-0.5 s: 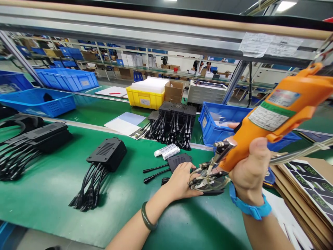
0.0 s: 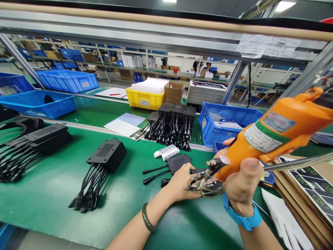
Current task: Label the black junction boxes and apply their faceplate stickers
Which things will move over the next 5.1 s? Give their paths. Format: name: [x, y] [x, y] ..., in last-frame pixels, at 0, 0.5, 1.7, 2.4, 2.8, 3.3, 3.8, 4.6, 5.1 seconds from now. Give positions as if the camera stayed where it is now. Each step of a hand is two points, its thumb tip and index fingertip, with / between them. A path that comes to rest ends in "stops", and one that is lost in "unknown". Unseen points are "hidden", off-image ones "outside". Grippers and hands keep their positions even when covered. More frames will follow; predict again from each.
orange electric screwdriver: [263, 138] hidden outside [266, 127] [320, 114] [254, 121] [251, 129] [272, 134] [288, 145]

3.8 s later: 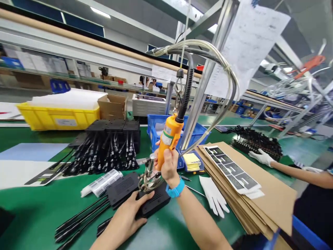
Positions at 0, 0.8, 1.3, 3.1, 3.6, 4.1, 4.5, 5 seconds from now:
orange electric screwdriver: [169, 139] [178, 140] [183, 147] [170, 134] [167, 150] [180, 144] [188, 141] [190, 147]
black junction box with cables: [155, 199] [157, 196] [156, 196] [157, 196] [144, 190] [130, 184] [125, 186] [125, 186]
left hand: [142, 219]/[153, 192] [154, 213]/[153, 198] [155, 213]/[155, 195] [154, 217]/[150, 194] unknown
right hand: [167, 147]/[157, 144] [174, 151]/[164, 146] [178, 159]/[168, 153] [166, 148]/[155, 139] [158, 167]/[150, 163] unknown

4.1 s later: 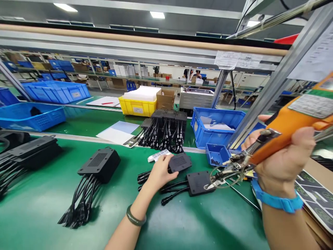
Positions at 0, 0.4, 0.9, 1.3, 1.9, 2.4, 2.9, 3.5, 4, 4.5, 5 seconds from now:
orange electric screwdriver: [247, 137] [256, 136] [258, 143] [294, 111] [241, 129] [246, 131] [232, 126] [231, 135] [250, 129] [242, 145] [262, 112]
left hand: [175, 172]/[175, 156] [195, 196]/[194, 175] [195, 198]/[195, 180] [195, 197]/[195, 180] [194, 197]/[195, 180] [195, 197]/[195, 179] [196, 198]/[196, 180] [196, 198]/[196, 179] [196, 197]/[195, 182] [196, 198]/[195, 181] [196, 198]/[196, 179]

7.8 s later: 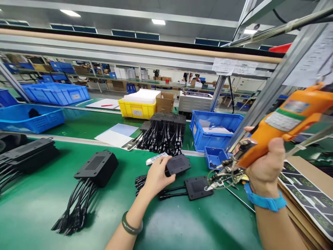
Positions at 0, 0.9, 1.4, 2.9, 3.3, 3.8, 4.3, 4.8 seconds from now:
orange electric screwdriver: [278, 125] [248, 152] hidden [231, 132] [222, 138] [258, 129] [235, 147] [242, 158]
left hand: [172, 175]/[173, 158] [194, 203]/[193, 184] [192, 203]/[194, 185] [195, 205]/[195, 184] [195, 205]/[195, 184] [195, 203]/[195, 184] stops
right hand: [281, 138]/[250, 131] [240, 161]/[227, 157] unknown

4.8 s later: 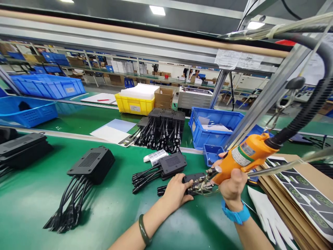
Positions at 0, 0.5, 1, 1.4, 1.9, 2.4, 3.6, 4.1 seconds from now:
orange electric screwdriver: [243, 157] [226, 132] [214, 137] [260, 128] [229, 147] [243, 160] [215, 114] [215, 114]
right hand: [234, 167]/[223, 157] [222, 140]/[210, 134] [209, 145]/[201, 143] [246, 146]/[224, 145] [222, 158]/[210, 152] [236, 171]/[220, 159] [202, 195]/[198, 165] [180, 220]/[190, 180]

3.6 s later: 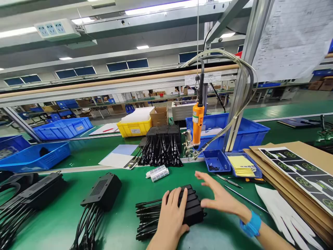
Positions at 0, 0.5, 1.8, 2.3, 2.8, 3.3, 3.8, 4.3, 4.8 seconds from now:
stack of black junction boxes: [186, 206] [184, 210] [206, 241] [190, 230] [197, 219] [200, 225] [199, 216] [191, 227] [196, 224]
left hand: [187, 229]/[187, 189] [187, 235]/[170, 195] outside/[203, 209] outside/[193, 208] [175, 220]/[211, 217] [180, 216]/[211, 226] [184, 218]/[208, 218] [195, 242]/[171, 202] [201, 239]/[187, 204]
right hand: [201, 201]/[196, 172] [190, 234]/[193, 189] outside/[207, 214] outside/[210, 213] [221, 244]/[211, 215] [220, 227]/[210, 211] [213, 235]/[208, 208] outside/[190, 202] [266, 206]/[269, 214]

